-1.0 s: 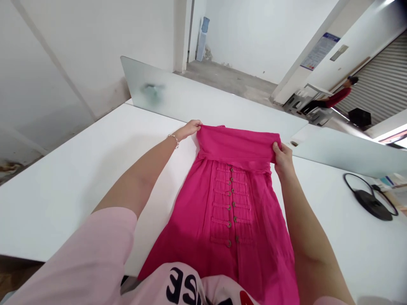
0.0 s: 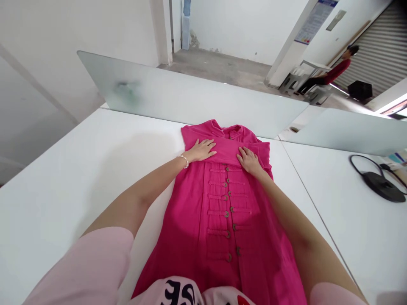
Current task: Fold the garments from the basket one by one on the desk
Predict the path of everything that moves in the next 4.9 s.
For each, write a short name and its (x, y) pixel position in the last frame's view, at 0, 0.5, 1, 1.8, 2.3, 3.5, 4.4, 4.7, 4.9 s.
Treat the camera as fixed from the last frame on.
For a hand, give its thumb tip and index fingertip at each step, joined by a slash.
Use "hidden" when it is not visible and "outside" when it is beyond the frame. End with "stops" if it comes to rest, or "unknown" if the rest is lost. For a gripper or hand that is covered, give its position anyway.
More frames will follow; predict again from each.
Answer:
magenta button-up shirt: (224, 205) (223, 200) (223, 201) (230, 236) (231, 237) (228, 213) (226, 223) (226, 224) (229, 233)
left hand: (216, 151)/(216, 145) (204, 136)/(201, 127) (204, 133)/(206, 131) (195, 225)/(199, 219) (195, 184)/(194, 181) (178, 203)/(187, 207) (228, 247)/(236, 222) (227, 246)/(236, 222) (227, 246)/(233, 227)
right hand: (237, 155)/(238, 149) (248, 143)/(254, 137) (249, 144)/(251, 139) (284, 235)/(278, 229) (274, 190)/(273, 184) (296, 218)/(288, 212) (292, 235)/(297, 223) (283, 236)/(286, 234) (299, 235)/(301, 226)

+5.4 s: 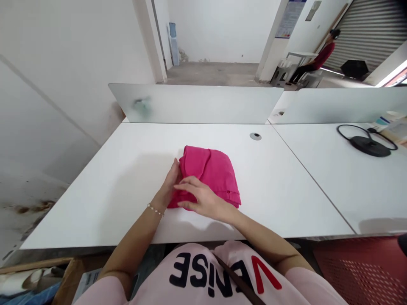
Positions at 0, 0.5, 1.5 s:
magenta button-up shirt: (209, 176) (203, 179) (197, 180)
left hand: (179, 156)/(193, 162) (182, 159)/(177, 160) (173, 156)/(170, 157)
right hand: (180, 198)/(171, 183) (206, 193)/(197, 184) (209, 196)/(201, 188)

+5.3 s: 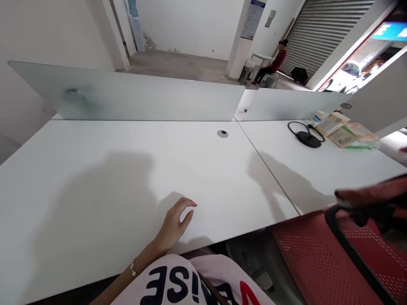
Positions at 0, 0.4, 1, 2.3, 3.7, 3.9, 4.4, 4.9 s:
black floral shirt: hidden hidden (182, 173) (174, 192) (167, 196) (166, 196) (167, 198) (171, 194)
left hand: (191, 209)/(196, 207) (181, 205)/(179, 191) (158, 198)/(164, 185) (147, 204)/(157, 201) (129, 223)/(129, 214) (107, 221)/(116, 211) (104, 222)/(108, 207) (99, 231)/(108, 216)

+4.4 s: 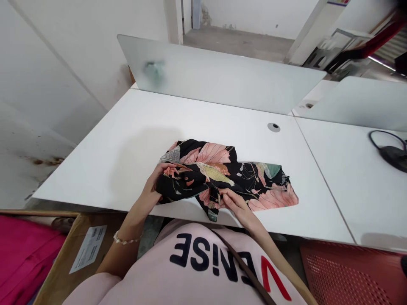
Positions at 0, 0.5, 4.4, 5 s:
black floral shirt: (219, 176) (218, 174) hidden (271, 87)
left hand: (174, 178)/(175, 168) (165, 184)/(170, 176) unknown
right hand: (223, 196)/(217, 197) (223, 195)/(213, 186) unknown

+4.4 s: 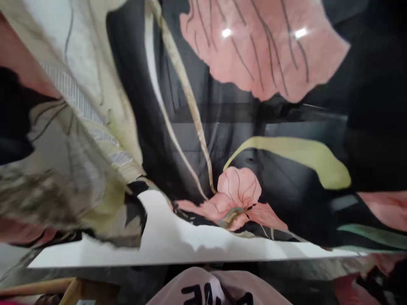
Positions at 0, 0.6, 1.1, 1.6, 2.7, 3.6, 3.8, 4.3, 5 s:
black floral shirt: hidden (228, 138) (223, 162) (226, 159) (228, 154) (235, 151) (235, 149) (234, 149) (229, 152)

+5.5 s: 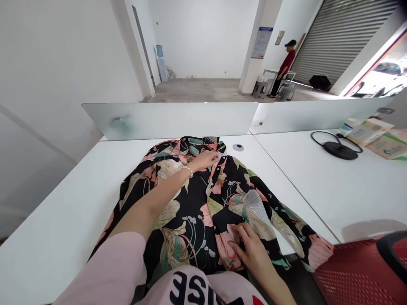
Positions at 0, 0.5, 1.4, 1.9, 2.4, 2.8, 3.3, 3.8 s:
black floral shirt: (203, 206) (203, 206) (206, 211) (204, 209) (214, 209) (212, 208) (213, 204) (210, 202)
left hand: (217, 158)/(216, 160) (218, 152)/(216, 155) (210, 152)/(207, 150) (193, 152)/(196, 149) (215, 158)/(210, 156) (222, 149)/(217, 151) (211, 147)/(211, 145) (201, 143)/(201, 143)
right hand: (232, 240)/(229, 228) (234, 237)/(233, 238) (265, 203)/(263, 204) (261, 180)/(264, 177) (301, 159)/(303, 153) (237, 216)/(233, 200) (239, 229)/(237, 209) (240, 217)/(237, 214)

